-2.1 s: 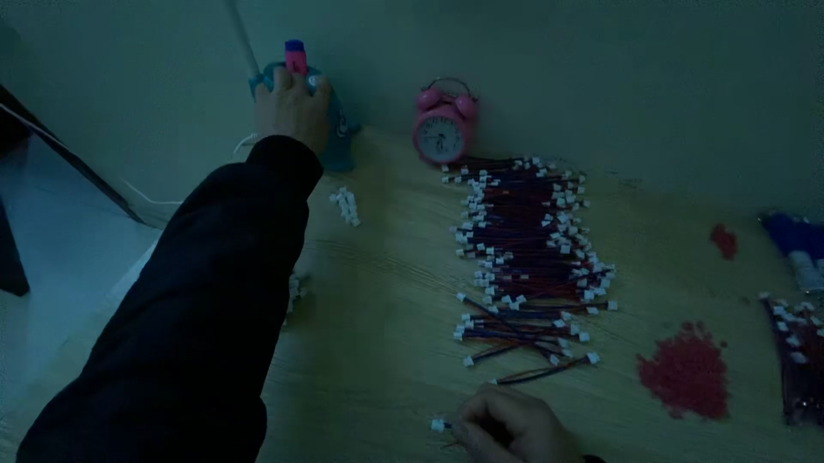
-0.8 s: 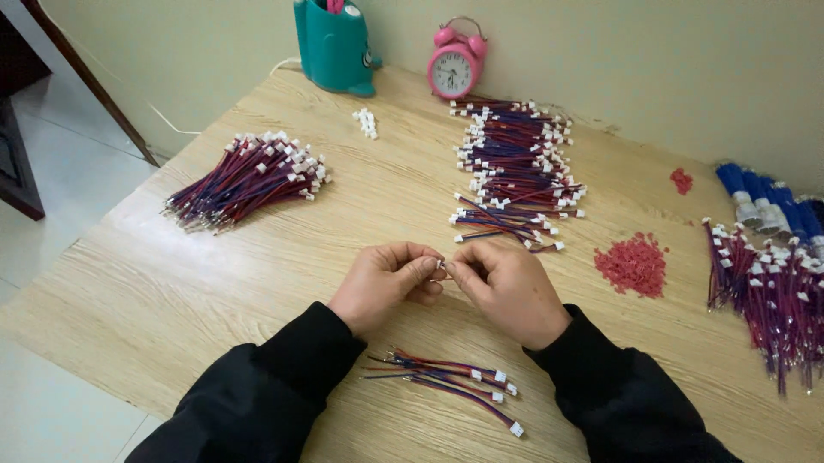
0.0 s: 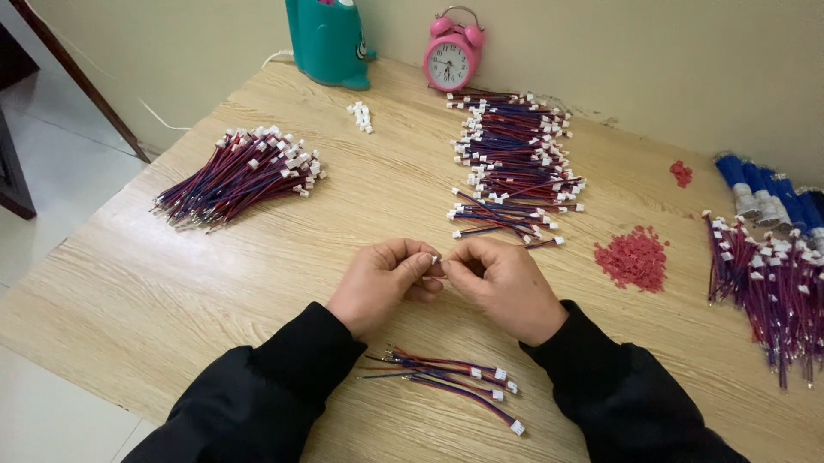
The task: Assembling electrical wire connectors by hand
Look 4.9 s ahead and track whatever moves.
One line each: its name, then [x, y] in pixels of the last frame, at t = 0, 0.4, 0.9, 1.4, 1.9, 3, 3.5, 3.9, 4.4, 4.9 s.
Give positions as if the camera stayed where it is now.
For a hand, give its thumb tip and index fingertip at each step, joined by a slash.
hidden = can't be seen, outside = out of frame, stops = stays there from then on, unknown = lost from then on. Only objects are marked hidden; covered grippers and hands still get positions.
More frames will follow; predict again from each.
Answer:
red and blue wire with white connectors: [443, 262] [442, 256] [436, 250] [437, 249] [442, 252] [440, 255] [489, 252] [521, 257] stops
red and blue wire with white connectors: hidden hidden hidden hidden hidden hidden hidden [423, 339] [397, 298] [411, 260]
left hand: [429, 256]/[438, 255] [425, 252]/[433, 251] [424, 242]/[428, 244] [419, 242]/[426, 237] [420, 246]/[429, 244] [426, 249]/[433, 244] [446, 364]/[446, 322] [406, 341]/[397, 335] [391, 308]/[389, 297] [406, 268]/[411, 265]
right hand: [445, 265]/[444, 266] [449, 254]/[444, 255] [441, 257]/[437, 251] [442, 262]/[439, 265] [453, 255]/[452, 257] [442, 254]/[443, 259] [485, 245]/[481, 229] [463, 338]/[458, 326] [424, 304]/[418, 289] [415, 265]/[411, 251]

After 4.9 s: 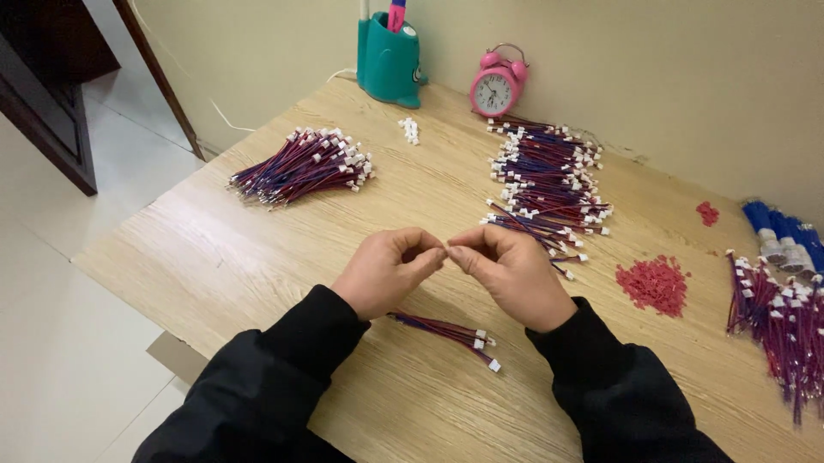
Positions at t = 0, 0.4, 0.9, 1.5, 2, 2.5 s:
red and blue wire with white connectors: [447, 250] [444, 235] [425, 252] [429, 247] [427, 237] [473, 218]
left hand: [441, 256]/[445, 255] [400, 243]/[403, 246] [416, 254]/[419, 251] [415, 248]/[416, 244] [413, 240]/[413, 235] [392, 226]/[397, 210]
right hand: [450, 252]/[447, 241] [488, 229]/[490, 223] [429, 251]/[429, 254] [437, 245]/[434, 252] [433, 241]/[428, 231] [476, 213]/[474, 212]

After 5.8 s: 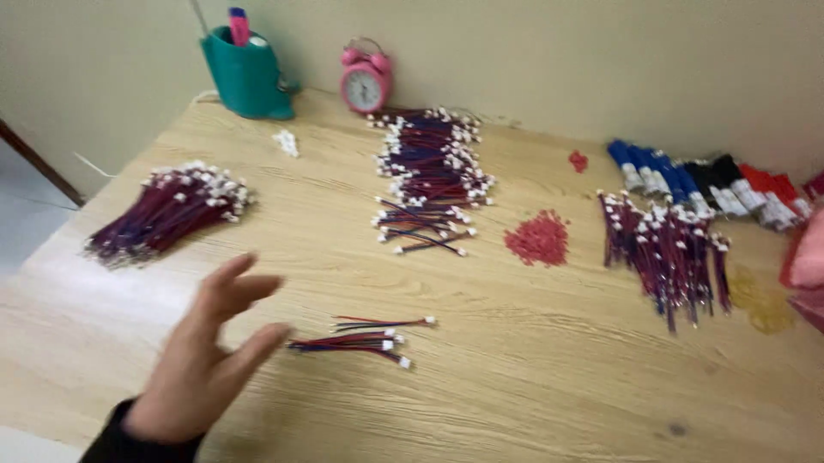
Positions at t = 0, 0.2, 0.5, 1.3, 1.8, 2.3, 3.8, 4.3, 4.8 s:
pink plastic bag of connectors: hidden [621, 223] [291, 193] [352, 204] [357, 224] [357, 220] [374, 214] stops
left hand: [289, 334]/[258, 256] [336, 315]/[301, 208] [267, 206]/[265, 189] [218, 185]/[269, 176] [215, 214]/[289, 213] [221, 211]/[287, 213] [239, 208]/[293, 211] stops

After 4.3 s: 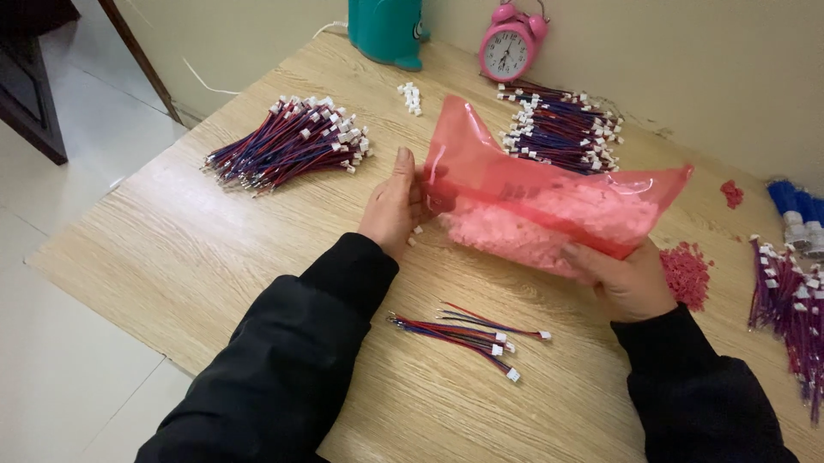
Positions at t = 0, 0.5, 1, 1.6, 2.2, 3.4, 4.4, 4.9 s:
red and blue wire with white connectors: [493, 324] [493, 324] [493, 324] [493, 324] [493, 324] [493, 324] [511, 314] [546, 281]
pink plastic bag of connectors: [543, 202] [550, 200] [551, 198] [598, 171] [743, 184] outside hidden hidden
left hand: [405, 148]/[448, 167] [406, 149]/[446, 168] [405, 148]/[447, 168] [405, 148]/[446, 166] outside [468, 186]/[471, 155] [444, 341]/[448, 314] [540, 291]/[539, 285]
right hand: [556, 243]/[580, 210] [564, 237]/[588, 203] [570, 238]/[594, 204] [623, 230]/[604, 196] [669, 289]/[645, 280] outside [549, 334]/[548, 327] [563, 294]/[564, 289]

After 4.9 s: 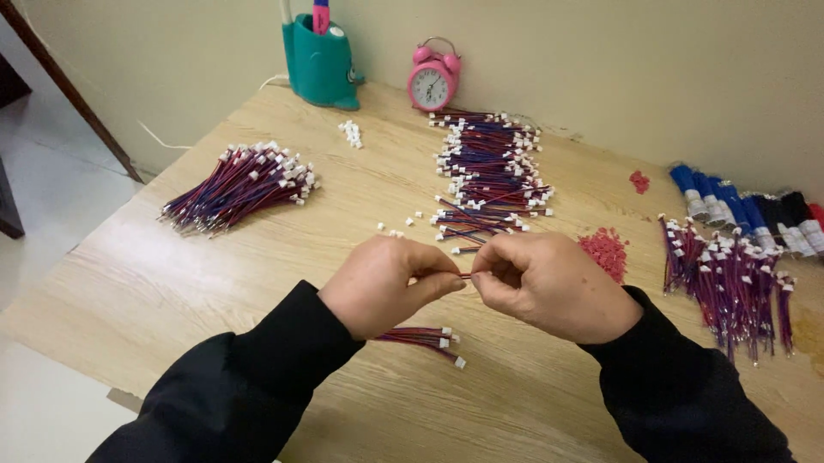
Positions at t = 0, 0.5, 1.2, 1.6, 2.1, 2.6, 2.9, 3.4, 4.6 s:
red and blue wire with white connectors: [466, 275] [454, 275] [453, 278] [448, 271] [423, 282] [418, 274] [413, 276] [412, 273] [455, 261]
left hand: [455, 282]/[457, 278] [403, 278]/[410, 280] [436, 284]/[438, 260] [414, 285]/[421, 286] [408, 286]/[411, 283] [396, 280]/[399, 274] [399, 278]/[400, 277] [398, 275]/[399, 275] [419, 221]/[420, 207]
right hand: [475, 283]/[477, 278] [504, 277]/[501, 279] [464, 276]/[457, 265] [482, 258]/[471, 251] [424, 282]/[415, 265] [423, 271]/[421, 278] [421, 274]/[420, 281] [419, 272]/[418, 281] [460, 259]/[458, 262]

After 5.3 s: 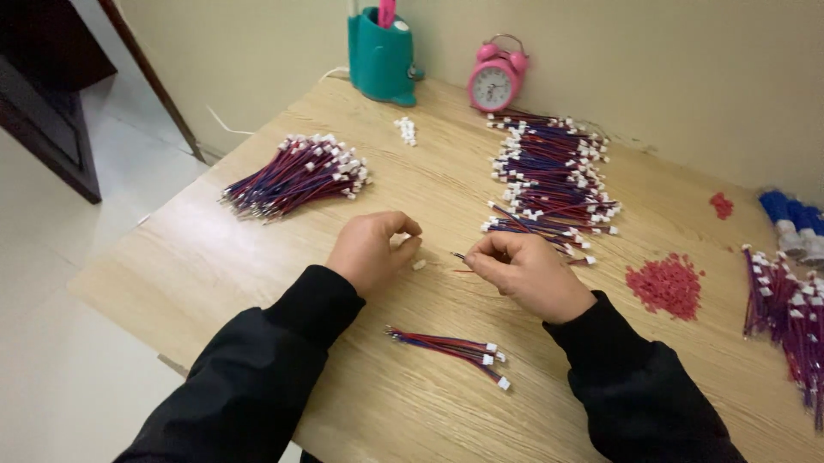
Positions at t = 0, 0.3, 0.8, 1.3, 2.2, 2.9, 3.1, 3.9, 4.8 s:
red and blue wire with white connectors: [466, 261] [449, 265] [417, 265] [420, 263] [419, 270] [423, 274] [424, 275] [421, 277] [411, 263]
small white connector housing: hidden [420, 266] [409, 260] [407, 260] [405, 264] [408, 270] [408, 270] [410, 271] [401, 261]
left hand: [417, 242]/[416, 233] [423, 267]/[426, 249] [406, 261]/[408, 253] [401, 260]/[404, 248] [397, 266]/[404, 253] [405, 272]/[404, 248] [405, 272]/[404, 248] [408, 277]/[407, 251] [396, 262]/[398, 247]
right hand: [473, 262]/[471, 262] [455, 267]/[452, 268] [417, 267]/[416, 266] [423, 265]/[423, 264] [424, 271]/[420, 272] [427, 274]/[430, 275] [429, 274]/[432, 275] [424, 276]/[426, 278] [407, 275]/[407, 275]

